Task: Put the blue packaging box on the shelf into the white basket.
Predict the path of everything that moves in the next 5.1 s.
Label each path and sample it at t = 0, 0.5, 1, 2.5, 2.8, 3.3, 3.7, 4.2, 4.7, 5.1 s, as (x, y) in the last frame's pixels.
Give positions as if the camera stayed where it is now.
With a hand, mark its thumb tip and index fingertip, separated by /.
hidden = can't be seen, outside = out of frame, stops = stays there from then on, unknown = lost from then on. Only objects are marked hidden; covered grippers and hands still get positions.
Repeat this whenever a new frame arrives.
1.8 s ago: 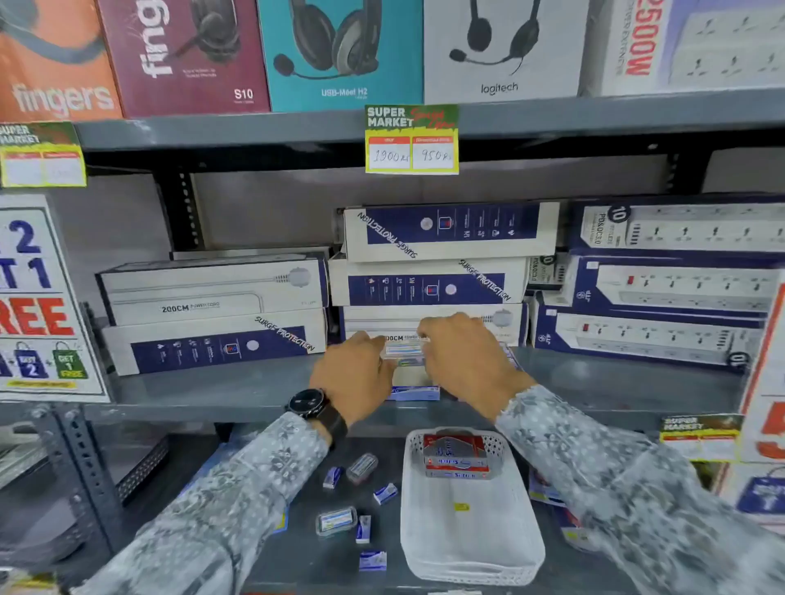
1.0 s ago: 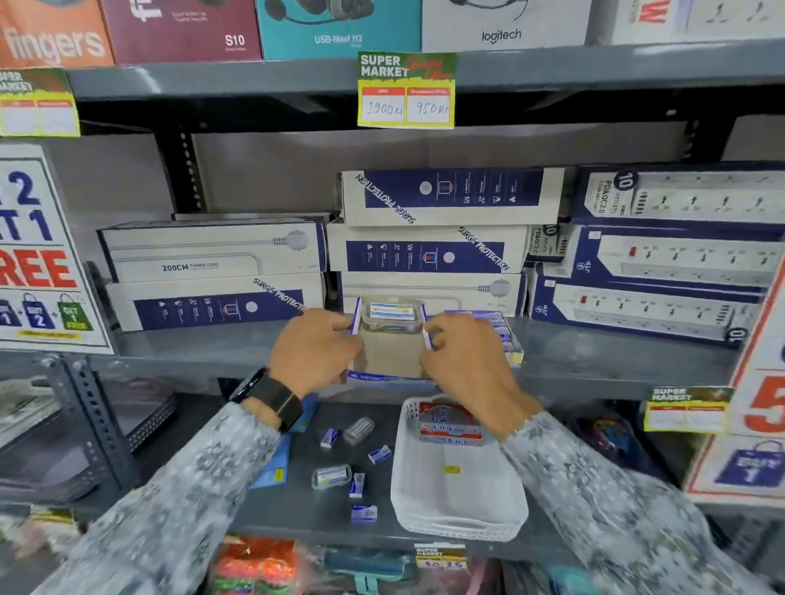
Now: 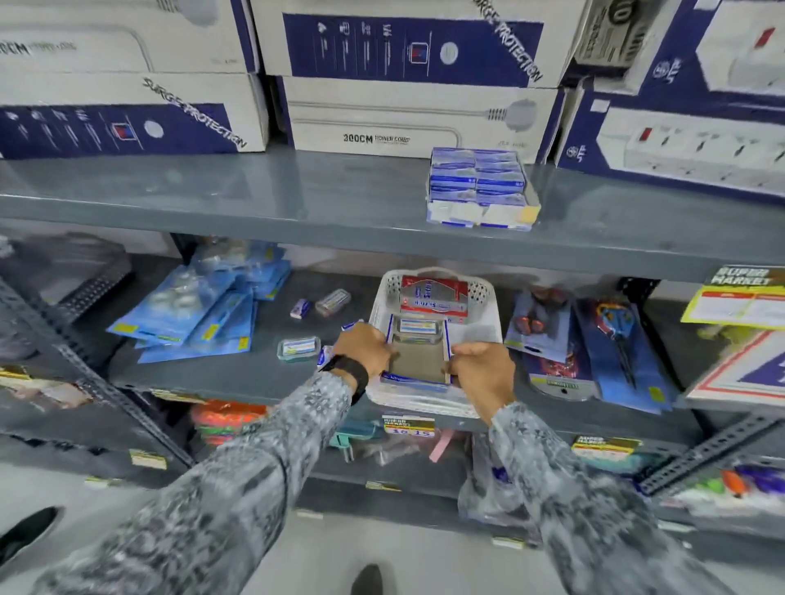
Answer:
blue carton of staple packs: (480, 188) (480, 188) (480, 188) (492, 171) (501, 283) (472, 400) (467, 347) (460, 344) (460, 350) (448, 349)
left hand: (393, 348)/(385, 358) (387, 348)/(384, 350) (396, 345)/(401, 322) (469, 167)/(454, 171) (474, 288)/(485, 221) (454, 394)/(421, 408) (454, 350)/(438, 355) (440, 351)/(433, 351) (430, 364)/(421, 365) (359, 327)/(354, 296)
right hand: (447, 365)/(448, 355) (445, 368)/(435, 356) (456, 368)/(455, 346) (533, 174)/(537, 200) (550, 295)/(548, 292) (498, 395)/(531, 426) (506, 347)/(504, 346) (485, 352)/(487, 347) (469, 382)/(461, 372) (448, 362)/(450, 322)

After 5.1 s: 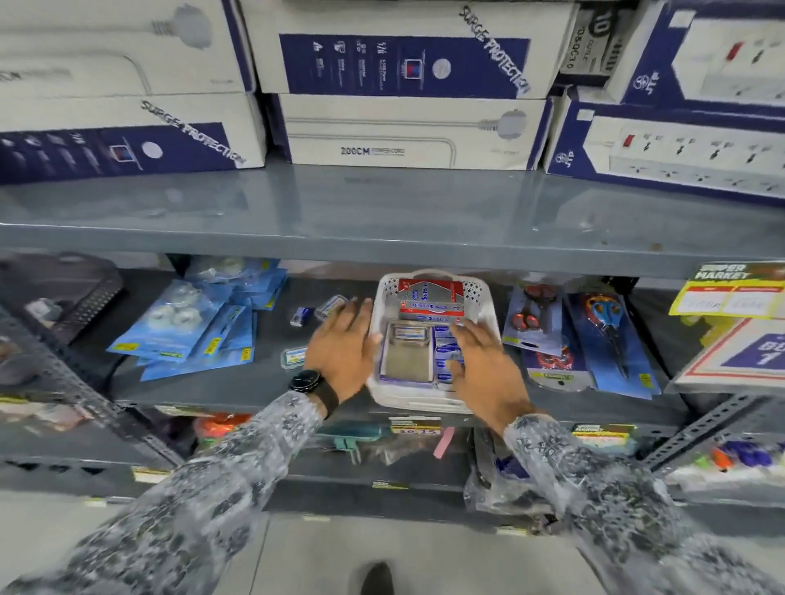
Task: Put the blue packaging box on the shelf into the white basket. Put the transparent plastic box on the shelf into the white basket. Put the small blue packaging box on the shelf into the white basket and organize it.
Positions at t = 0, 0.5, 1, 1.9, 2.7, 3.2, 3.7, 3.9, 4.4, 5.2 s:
transparent plastic box: (293, 357) (293, 357) (297, 358) (406, 334) hidden hidden (404, 349) stops
transparent plastic box: (330, 305) (330, 305) (330, 305) (330, 305) (329, 309) (327, 317) (402, 329) (407, 363) (403, 370) (405, 370)
left hand: (366, 334)/(358, 303) (281, 381)/(266, 361) (282, 382)/(269, 362) (297, 362)/(289, 345) stops
right hand: (453, 363)/(453, 324) (326, 362)/(316, 342) (316, 362)/(306, 355) (401, 353)/(416, 338) (347, 328)/(329, 313) (339, 322)/(324, 311) (387, 349)/(392, 315) (397, 379)/(399, 344) (395, 388)/(403, 368) (341, 361)/(319, 368)

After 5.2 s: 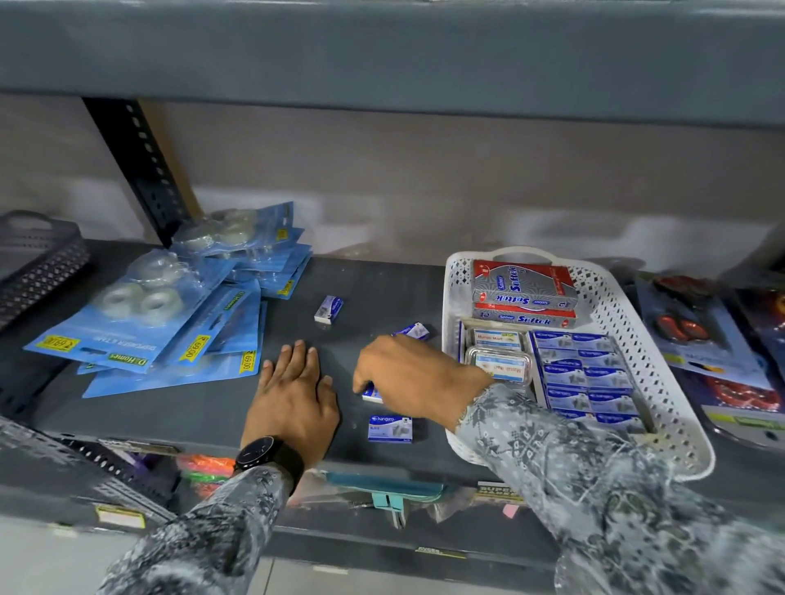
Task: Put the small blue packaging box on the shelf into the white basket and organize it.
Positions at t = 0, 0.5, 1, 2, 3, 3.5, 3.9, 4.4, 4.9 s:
small blue staple box: (372, 393) (474, 336) (570, 394) hidden hidden hidden hidden hidden hidden
small blue staple box: (413, 332) (413, 332) (413, 332) (398, 339) (605, 374) (607, 381) stops
small blue staple box: (329, 309) (329, 309) (329, 309) (329, 309) (329, 309) (329, 309) (323, 316) (330, 306) (399, 315)
right hand: (393, 380)/(359, 388) (475, 350)/(466, 320) (584, 403)/(562, 378) (420, 327)/(402, 327) (596, 399)/(603, 370) (524, 320)/(505, 302) (352, 318)/(313, 303) (335, 320)/(333, 307) (415, 330)/(406, 321)

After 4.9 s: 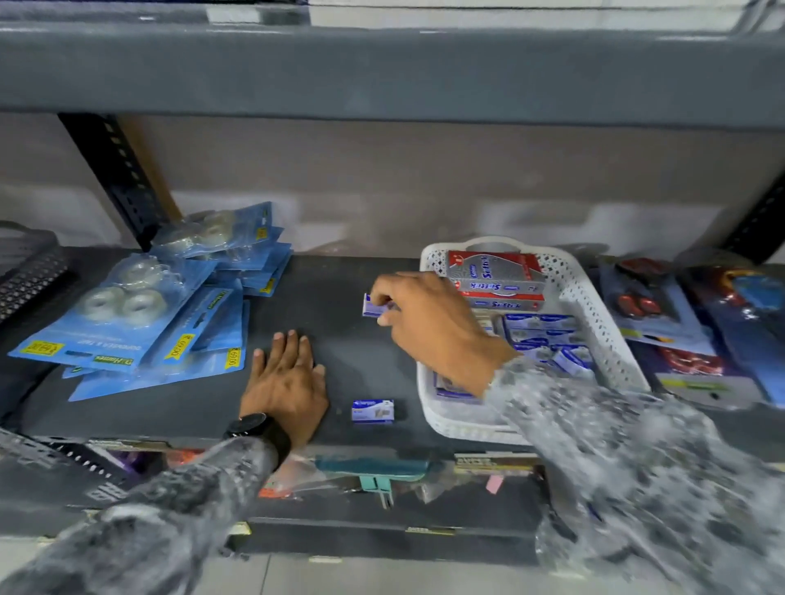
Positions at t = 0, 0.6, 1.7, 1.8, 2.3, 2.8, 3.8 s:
small blue staple box: (375, 305) (547, 379) hidden hidden hidden hidden hidden
small blue staple box: (373, 411) (373, 411) (355, 415) (348, 402) (590, 380) (581, 392) (583, 395)
left hand: (318, 362)/(305, 333) (330, 362)/(319, 333) (325, 358)/(319, 330) (327, 361)/(319, 331) (361, 357)/(348, 330) stops
right hand: (389, 318)/(380, 309) (560, 393)/(544, 383) (382, 404)/(360, 397) (381, 405)/(354, 391) (615, 382)/(582, 365) (620, 388)/(581, 386) (617, 384)/(583, 381)

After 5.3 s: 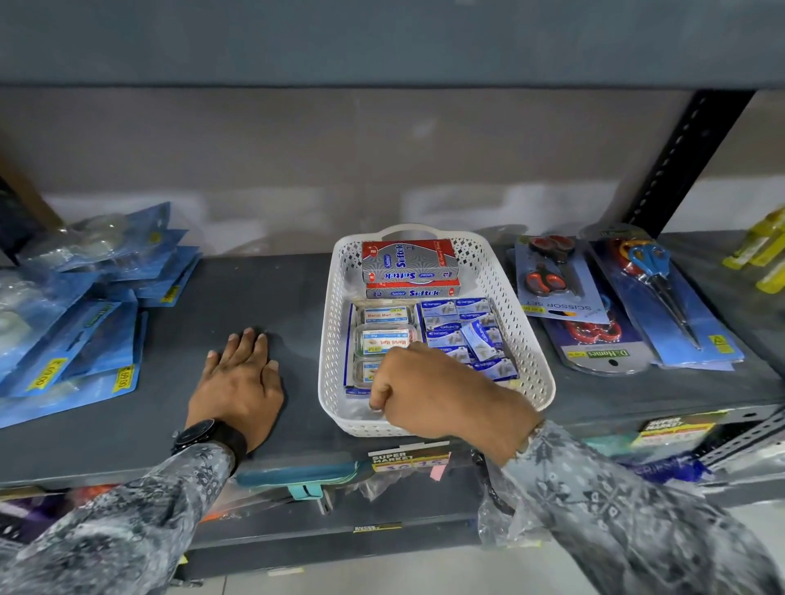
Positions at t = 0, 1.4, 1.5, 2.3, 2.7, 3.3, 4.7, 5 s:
blue carton of staple packs: (466, 339) (454, 331) stops
small blue staple box: (480, 340) (480, 340) (480, 340) hidden hidden hidden (471, 321) (470, 320)
right hand: (396, 394)/(379, 401) (494, 381)/(479, 378) (493, 379)/(477, 373) (395, 314)/(389, 309) (398, 309)/(390, 308) (398, 311)/(391, 309) (473, 329)/(461, 314) (487, 334)/(460, 316)

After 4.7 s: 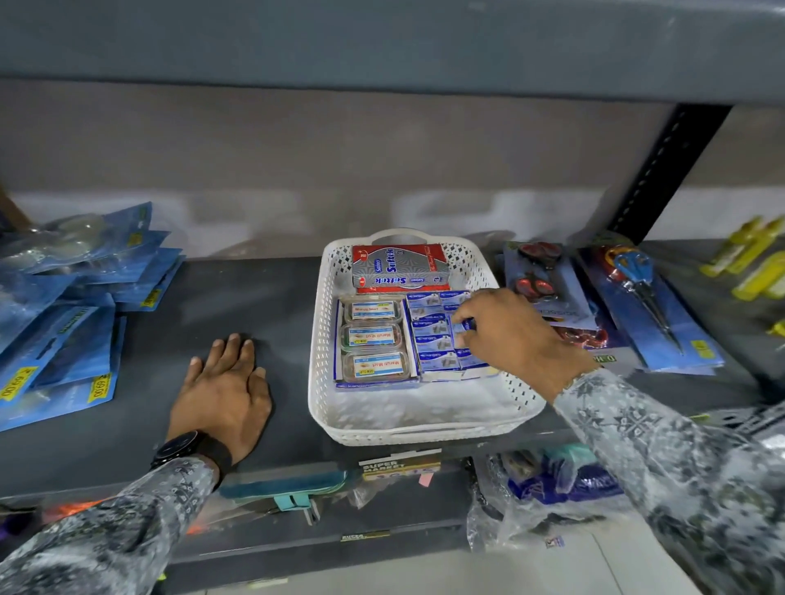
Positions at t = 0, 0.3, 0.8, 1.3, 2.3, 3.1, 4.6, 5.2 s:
right hand: (464, 335)/(452, 320) (478, 339)/(450, 321) (475, 332)/(453, 321) (487, 338)/(462, 336) (490, 341)/(470, 342) (480, 356)/(475, 353) (495, 339)/(477, 332) (496, 338)/(474, 333)

